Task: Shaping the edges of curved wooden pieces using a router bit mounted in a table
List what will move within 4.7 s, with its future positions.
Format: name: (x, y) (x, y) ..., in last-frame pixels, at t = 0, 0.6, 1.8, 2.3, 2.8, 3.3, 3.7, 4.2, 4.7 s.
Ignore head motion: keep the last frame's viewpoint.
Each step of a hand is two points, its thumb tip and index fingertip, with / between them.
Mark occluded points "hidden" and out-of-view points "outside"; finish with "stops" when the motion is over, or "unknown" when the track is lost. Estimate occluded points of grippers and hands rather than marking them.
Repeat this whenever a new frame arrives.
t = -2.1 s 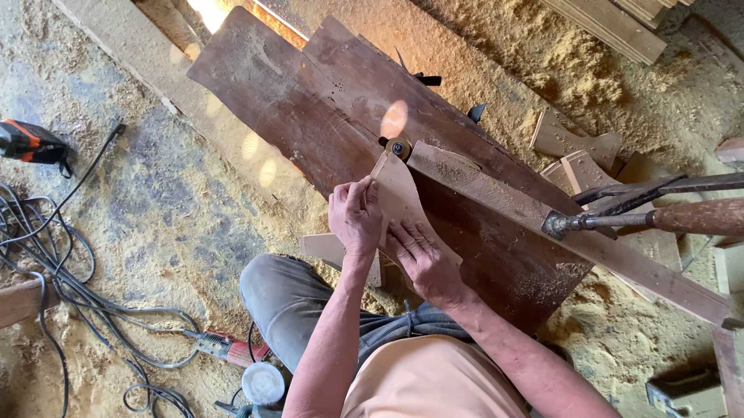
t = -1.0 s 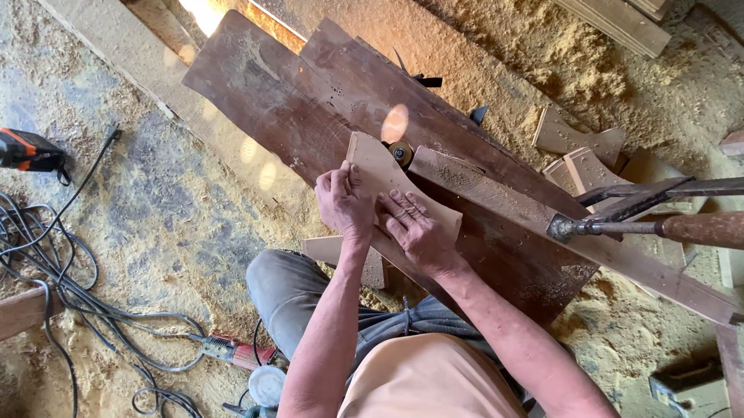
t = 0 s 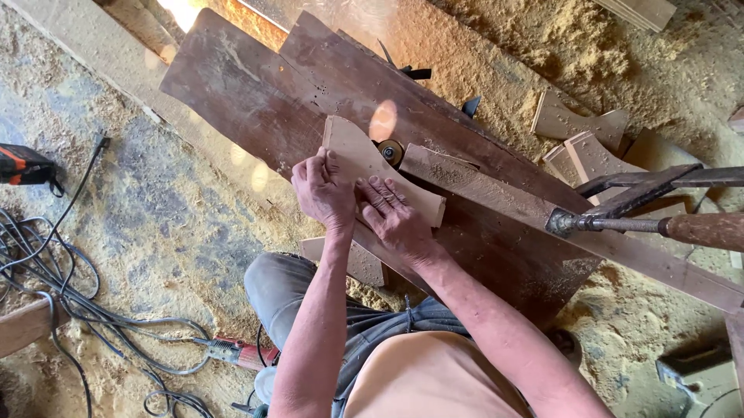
curved wooden bracket piece: (370, 168) (363, 159) (349, 138) (341, 127) (333, 117) (290, 146) (262, 260) (206, 375) (213, 389)
left hand: (330, 151)/(327, 156) (326, 140)/(322, 143) (311, 112)/(307, 116) (304, 102)/(299, 105) (290, 89)/(285, 93) (243, 130)/(236, 134) (194, 241)/(214, 261) (129, 346)/(146, 335) (133, 352)/(148, 359)
right hand: (364, 209)/(364, 206) (358, 200)/(358, 199) (340, 174)/(338, 172) (332, 163)/(329, 161) (318, 151)/(318, 152) (279, 184)/(280, 181) (270, 387)/(271, 379) outside outside

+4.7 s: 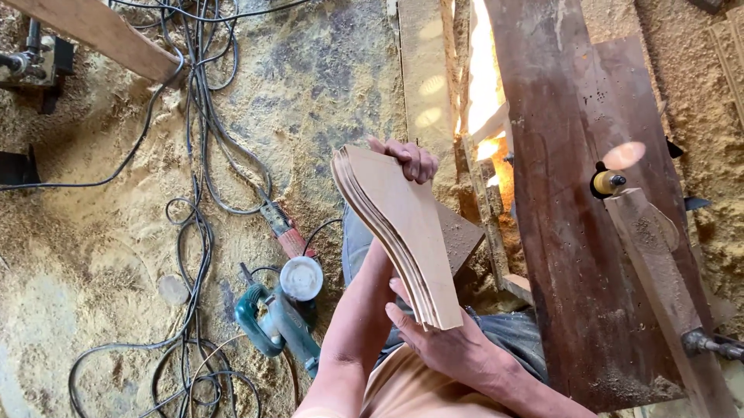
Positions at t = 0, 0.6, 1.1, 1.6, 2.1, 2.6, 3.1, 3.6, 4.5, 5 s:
curved wooden bracket piece: (401, 226) (401, 228) (406, 223) (419, 194) (395, 150) (412, 107) (422, 108) stops
curved wooden bracket piece: (458, 237) (458, 237) (458, 237) (458, 237) (448, 218) (446, 209) (442, 144) (454, 197) (485, 238) (556, 326)
left hand: (372, 146)/(404, 160) (380, 167)/(400, 171) (388, 170)/(400, 167) (395, 150)/(396, 171) (371, 129)/(377, 150) (402, 115)/(401, 126) (420, 160)/(415, 147) (424, 175)/(428, 177) (461, 280)/(472, 254) (513, 299)/(496, 222)
right hand: (401, 333)/(392, 306) (381, 329)/(374, 303) (384, 311)/(379, 290) (455, 284)/(453, 268) (447, 254)/(467, 214) (442, 247)/(460, 198) (436, 175)/(447, 132) (501, 214)/(467, 191) (463, 259)/(495, 212) (572, 373)/(615, 351)

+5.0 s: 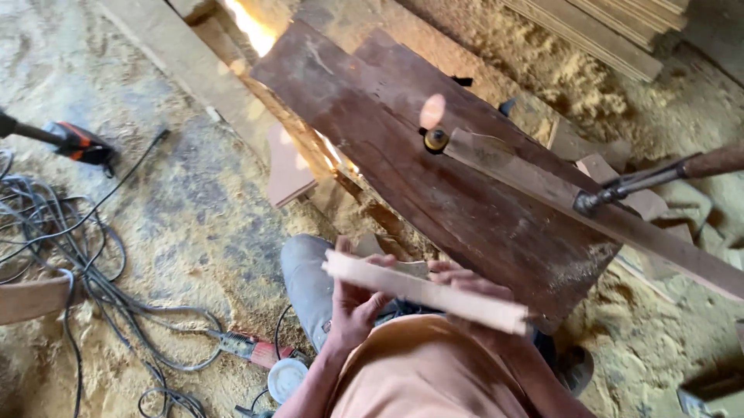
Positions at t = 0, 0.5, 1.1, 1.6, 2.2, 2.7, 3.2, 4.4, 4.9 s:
curved wooden bracket piece: (421, 291) (428, 294) (434, 277) (454, 263) (469, 231) (453, 210) (452, 201) (448, 193) (447, 191)
left hand: (384, 293)/(342, 239) (390, 291)/(384, 280) (400, 286)/(385, 263) (420, 276)/(402, 231) (457, 231)/(438, 197) (434, 194)/(430, 180) (435, 183)/(428, 178) (429, 175)/(422, 173) (430, 174)/(421, 171)
right hand: (452, 320)/(459, 283) (503, 307)/(497, 282) (489, 299)/(508, 276) (511, 290)/(521, 280) (484, 286)/(527, 253) (448, 262)/(462, 222) (443, 247)/(459, 213) (441, 241)/(454, 205) (440, 240)/(455, 203)

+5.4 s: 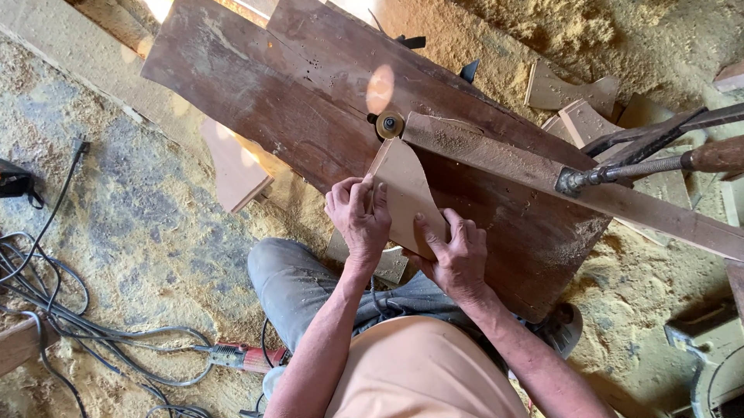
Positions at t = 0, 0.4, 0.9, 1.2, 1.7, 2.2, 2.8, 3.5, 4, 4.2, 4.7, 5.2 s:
curved wooden bracket piece: (406, 200) (405, 198) (403, 197) (402, 195) (401, 194) (399, 192) (395, 188) (396, 184) (404, 182) (404, 181) (400, 174) (395, 170)
left hand: (382, 183)/(372, 182) (381, 182)/(372, 181) (380, 182)/(369, 181) (378, 180)/(369, 178) (377, 179)/(368, 178) (376, 177)/(367, 174) (370, 173)/(363, 171) (368, 172)/(364, 170) (369, 168)/(365, 167) (369, 169)/(365, 167) (365, 166)/(362, 164) (361, 162)/(358, 160)
right hand: (407, 252)/(415, 214) (406, 251)/(415, 213) (405, 248)/(413, 211) (404, 247)/(412, 210) (405, 246)/(411, 208) (405, 245)/(409, 207) (402, 239)/(405, 201) (404, 234)/(409, 196) (418, 226)/(411, 201) (416, 226)/(402, 204) (415, 222)/(396, 204) (410, 218)/(393, 199)

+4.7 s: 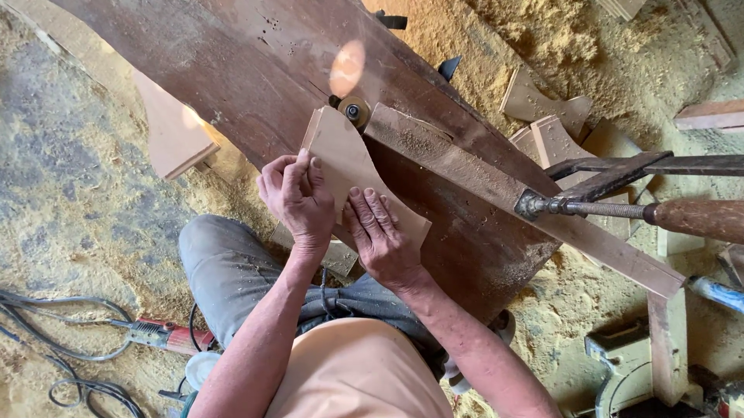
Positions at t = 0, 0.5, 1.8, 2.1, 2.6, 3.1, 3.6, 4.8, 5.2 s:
curved wooden bracket piece: (353, 173) (348, 168) (340, 154) (338, 150) (333, 142) (330, 135) (328, 129) (326, 121) (324, 116)
left hand: (314, 157)/(311, 154) (310, 153)/(307, 150) (299, 140)/(296, 140) (298, 135)/(295, 137) (293, 128)/(290, 128) (290, 121)/(288, 124) (287, 114)/(285, 116) (286, 100)/(282, 104) (284, 95)/(280, 100)
right hand: (362, 228)/(344, 205) (357, 223)/(341, 200) (347, 211)/(333, 188) (345, 207)/(330, 183) (341, 199)/(326, 176) (337, 191)/(323, 171) (333, 185)/(320, 163) (322, 174)/(315, 154) (321, 171)/(313, 148)

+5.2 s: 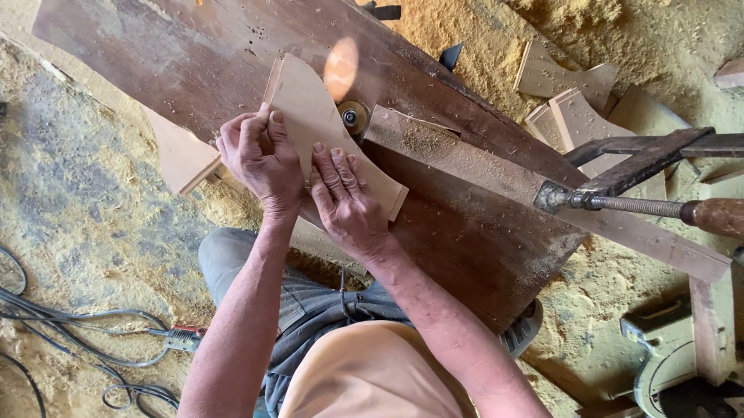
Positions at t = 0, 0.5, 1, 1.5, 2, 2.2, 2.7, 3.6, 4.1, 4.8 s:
curved wooden bracket piece: (319, 128) (315, 122) (312, 116) (308, 109) (303, 101) (300, 97) (296, 90) (288, 76) (281, 61) (279, 48)
left hand: (274, 110)/(271, 116) (271, 103)/(270, 111) (269, 96)/(268, 104) (265, 89)/(262, 93) (260, 81)/(258, 88) (256, 75)/(256, 84) (252, 70)/(253, 74) (244, 49)/(243, 64) (237, 37)/(235, 45) (230, 24)/(226, 40)
right hand: (321, 186)/(310, 163) (317, 179)/(307, 157) (314, 176)/(301, 151) (310, 169)/(296, 144) (300, 160)/(290, 138) (297, 156)/(289, 135) (295, 148)/(285, 126) (275, 127)/(274, 108) (270, 118)/(267, 108) (260, 110)/(257, 81)

